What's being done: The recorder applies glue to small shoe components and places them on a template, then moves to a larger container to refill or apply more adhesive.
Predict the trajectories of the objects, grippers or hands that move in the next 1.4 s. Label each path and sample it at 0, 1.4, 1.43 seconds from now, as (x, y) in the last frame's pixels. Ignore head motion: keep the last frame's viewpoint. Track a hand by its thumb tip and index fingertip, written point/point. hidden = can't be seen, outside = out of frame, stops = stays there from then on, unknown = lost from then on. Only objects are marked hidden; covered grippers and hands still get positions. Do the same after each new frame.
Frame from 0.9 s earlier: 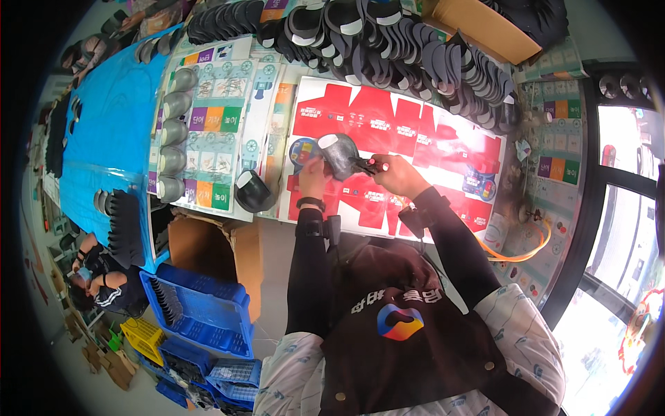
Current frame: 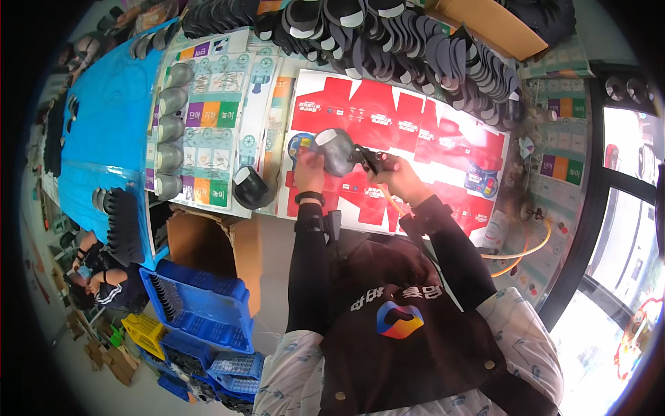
left hand: (322, 155)/(314, 154) (308, 157)/(308, 157) (309, 157)/(310, 157)
right hand: (374, 176)/(371, 168) (363, 169)/(358, 159) (365, 169)/(360, 158)

